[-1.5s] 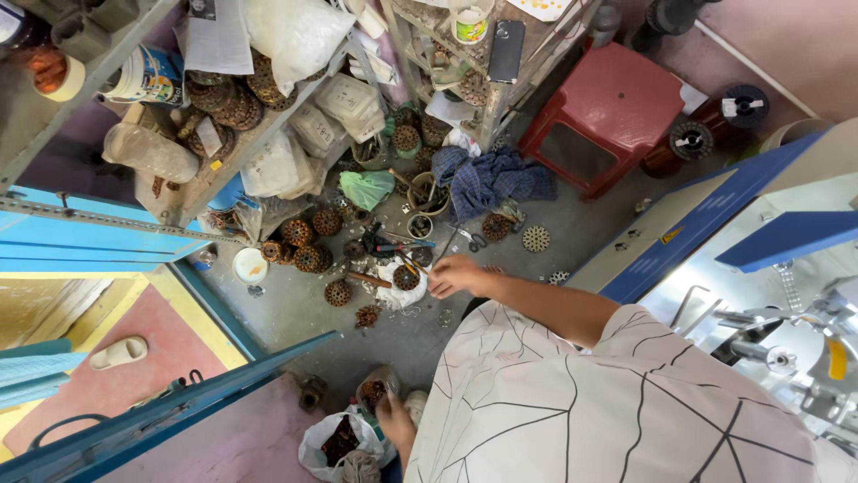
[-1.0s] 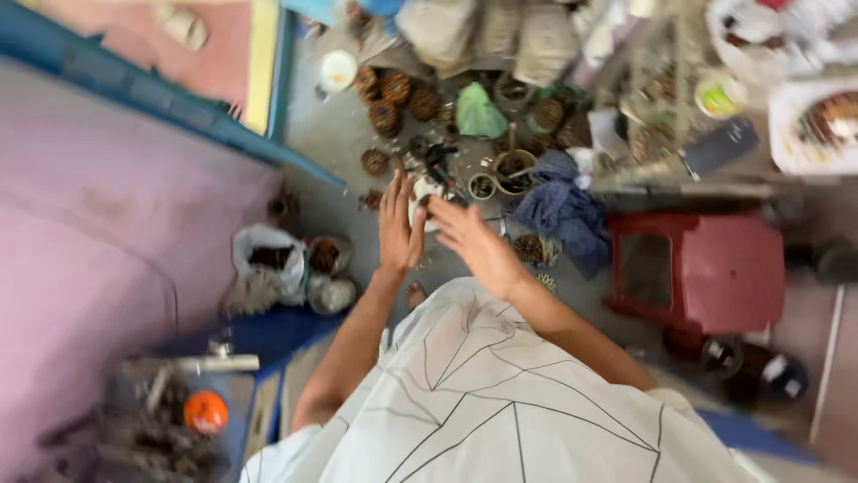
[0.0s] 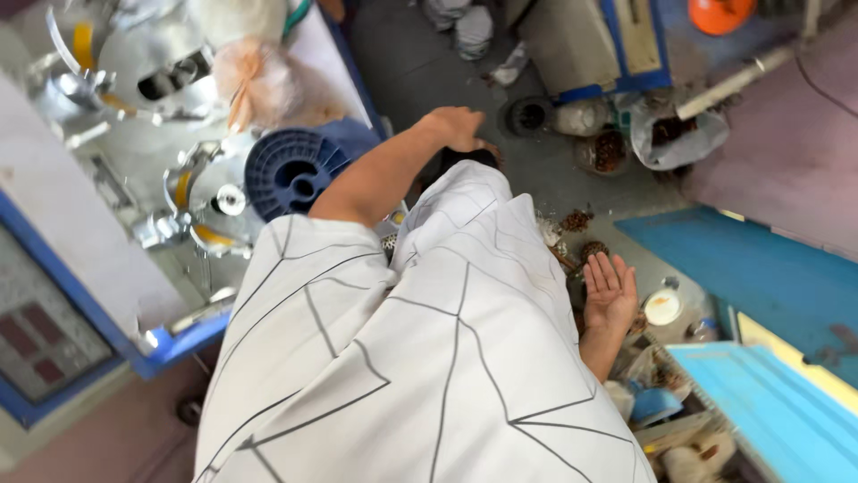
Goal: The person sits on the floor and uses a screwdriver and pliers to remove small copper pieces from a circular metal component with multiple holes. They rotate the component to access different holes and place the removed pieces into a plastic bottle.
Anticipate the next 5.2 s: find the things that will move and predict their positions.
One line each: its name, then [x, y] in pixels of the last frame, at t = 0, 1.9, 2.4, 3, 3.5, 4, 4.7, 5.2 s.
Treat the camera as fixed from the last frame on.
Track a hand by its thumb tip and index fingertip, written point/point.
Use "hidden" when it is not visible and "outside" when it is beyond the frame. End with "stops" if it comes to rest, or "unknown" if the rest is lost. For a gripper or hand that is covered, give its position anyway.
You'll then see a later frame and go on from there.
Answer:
teal-handled long-nose pliers: hidden hidden outside outside outside outside [179, 91] [363, 57]
teal-handled cutting pliers: hidden [539, 104] [558, 169] [549, 155] [541, 143] [524, 148] [559, 187] [573, 209]
left hand: [480, 150]/[476, 123] outside unknown
right hand: [636, 269]/[616, 256] [518, 115]/[525, 119] [533, 149]/[535, 162] [525, 146]/[526, 156] [519, 144]/[527, 151] [504, 147]/[516, 158] [546, 176]/[541, 185] [549, 196]/[554, 212]

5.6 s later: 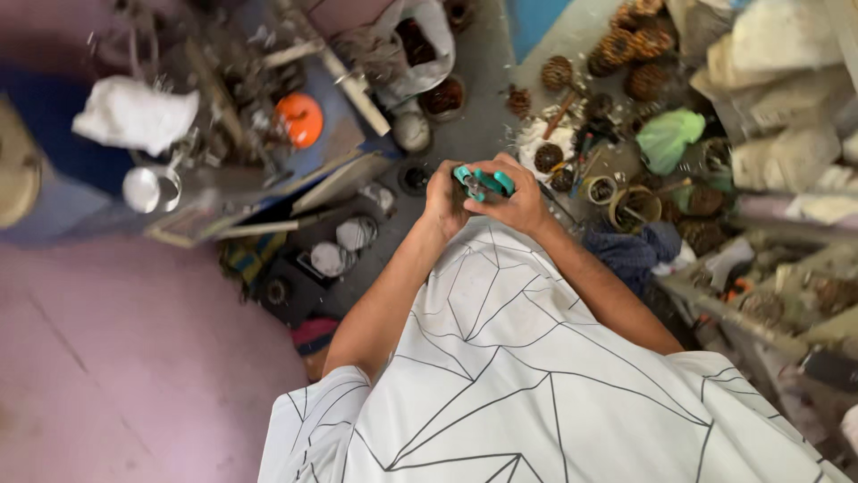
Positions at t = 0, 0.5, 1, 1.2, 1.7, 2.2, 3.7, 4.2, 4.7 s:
teal-handled long-nose pliers: [469, 181] [496, 201] [484, 221] [493, 216] [537, 216] [534, 215] [571, 200] [565, 194] [531, 201]
teal-handled cutting pliers: [499, 182] [513, 183] [483, 239] [479, 262] [536, 231] [538, 229] [514, 197] stops
left hand: [455, 163]/[469, 167] [455, 193]/[454, 201] [391, 218]/[384, 219] [422, 210]/[415, 210] [461, 141]/[454, 144] [470, 149]/[461, 151] [554, 171]/[557, 169] [550, 200]/[547, 198] [521, 196]/[515, 195]
right hand: [465, 204]/[470, 167] [491, 185]/[492, 182] [468, 239]/[481, 233] [486, 261]/[481, 250] [521, 236]/[537, 239] [519, 224]/[542, 235] [564, 207]/[576, 205] [557, 201]/[567, 201] [526, 203]/[533, 203]

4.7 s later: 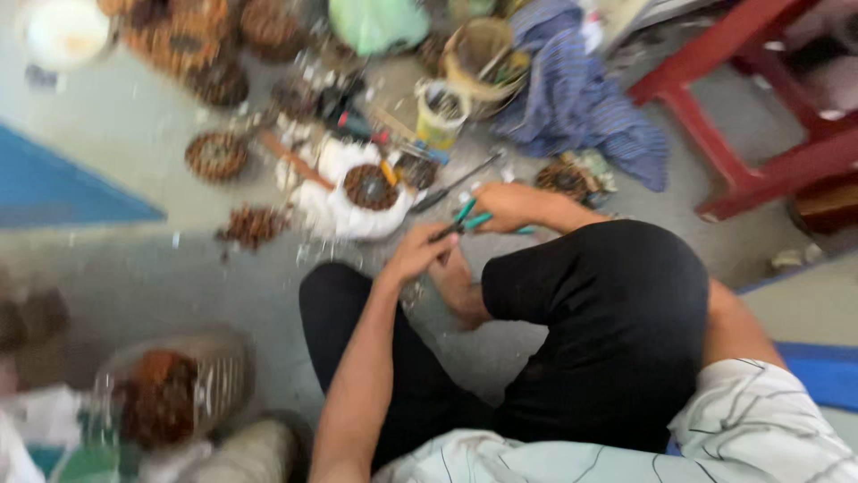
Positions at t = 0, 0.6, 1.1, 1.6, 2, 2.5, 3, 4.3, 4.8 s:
round copper-wound stator: [370, 186] [370, 186] [350, 237] [341, 237] [298, 227] [257, 243] [283, 247] [258, 253] [258, 261]
teal-handled long-nose pliers: [460, 223] [366, 215] [381, 208] [379, 190] [379, 193] [350, 273] [342, 271] [342, 290] [334, 297]
left hand: [459, 240]/[451, 250] [294, 237]/[319, 230] [330, 234]/[324, 231] [365, 248]/[337, 216] [291, 220]/[286, 203] [208, 268]/[244, 220] [233, 266]/[262, 235] [218, 274]/[250, 229] [227, 264]/[253, 231]
right hand: [477, 234]/[477, 220] [362, 233]/[370, 232] [385, 214]/[395, 226] [383, 190]/[386, 210] [382, 201]/[386, 218] [353, 281]/[360, 297] [347, 274]/[362, 293] [350, 276]/[363, 302] [343, 285]/[361, 306]

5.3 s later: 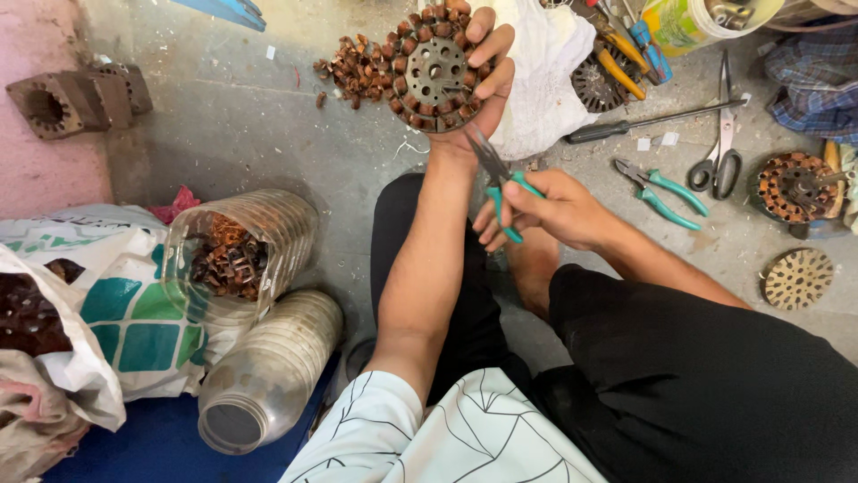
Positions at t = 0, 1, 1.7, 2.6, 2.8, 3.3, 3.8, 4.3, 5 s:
round copper-wound stator: [436, 71] [462, 70] [447, 75] [437, 76] [445, 80] [466, 67] [461, 66] [467, 64] [447, 59]
teal-handled long-nose pliers: [501, 180] [508, 157] [502, 185] [514, 184] [515, 170] [505, 162] [497, 166] [495, 157] [504, 183]
left hand: [409, 40]/[455, 23] [387, 48]/[454, 8] [382, 39]/[450, 21] [381, 32]/[448, 19] [388, 28]/[463, 22] [440, 43]/[497, 16] [424, 47]/[464, 11] [396, 58]/[461, 5] [382, 63]/[431, 7]
right hand: [511, 185]/[509, 221] [522, 156]/[526, 198] [527, 175]/[528, 229] [520, 192]/[519, 227] [523, 180]/[525, 216] [523, 169]/[527, 204] [511, 173]/[501, 215] [517, 158]/[509, 201] [526, 181]/[524, 230]

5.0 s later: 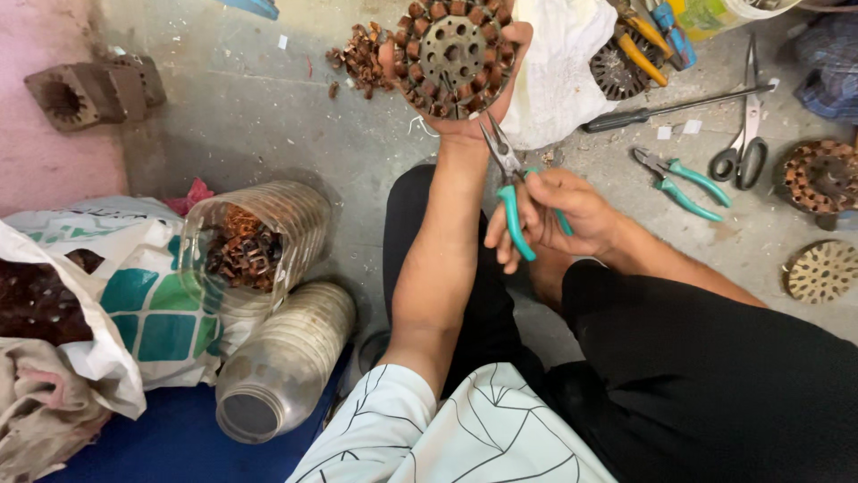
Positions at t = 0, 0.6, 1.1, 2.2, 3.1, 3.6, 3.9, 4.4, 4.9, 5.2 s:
round copper-wound stator: [453, 54] [481, 63] [467, 62] [461, 74] [462, 75] [453, 44] [467, 60] [460, 50] [451, 51] [475, 62]
teal-handled long-nose pliers: [513, 177] [516, 161] [526, 167] [510, 173] [518, 167] [519, 171] [519, 170] [518, 152] [526, 156] [521, 150]
left hand: [387, 60]/[435, 2] [402, 47]/outside [388, 33]/[461, 7] [392, 23]/[481, 11] [392, 22]/[474, 8] [387, 40]/outside [393, 47]/outside [386, 33]/outside [375, 21]/outside [401, 23]/outside
right hand: [536, 175]/[536, 224] [518, 171]/[514, 200] [539, 173]/[531, 213] [522, 174]/[537, 216] [537, 166]/[535, 211] [543, 161]/[534, 211] [541, 158]/[542, 210] [510, 168]/[516, 194] [529, 167]/[525, 206] [534, 156]/[535, 198]

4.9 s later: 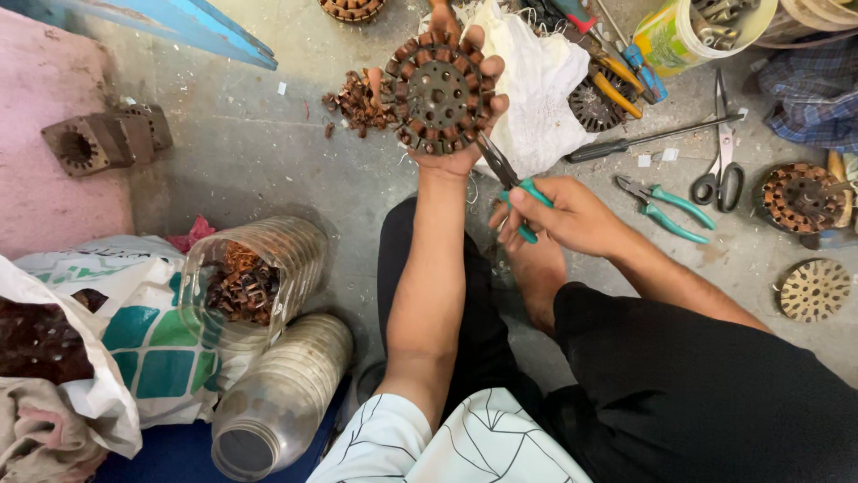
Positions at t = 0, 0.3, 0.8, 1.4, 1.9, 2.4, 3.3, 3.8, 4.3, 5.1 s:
round copper-wound stator: [437, 94] [459, 103] [443, 111] [453, 115] [452, 119] [460, 132] [457, 131] [461, 132] [457, 134] [452, 134]
teal-handled long-nose pliers: [512, 185] [507, 179] [512, 210] [508, 201] [501, 209] [498, 215] [495, 220] [498, 221] [504, 226] [490, 218]
left hand: [367, 70]/[441, 19] [392, 71]/[471, 28] [390, 81]/[456, 45] [396, 74]/[480, 56] [397, 85]/[473, 61] [404, 94]/[480, 72] [400, 95]/[482, 75] [401, 92]/[488, 75] [401, 96]/[478, 79] [417, 102]/[444, 54]
right hand: [515, 195]/[514, 231] [519, 185]/[522, 224] [535, 201]/[536, 252] [519, 206]/[511, 240] [525, 201]/[507, 251] [520, 213]/[497, 261] [520, 218]/[493, 266] [522, 219]/[505, 264] [527, 219]/[516, 273] [512, 214]/[512, 264]

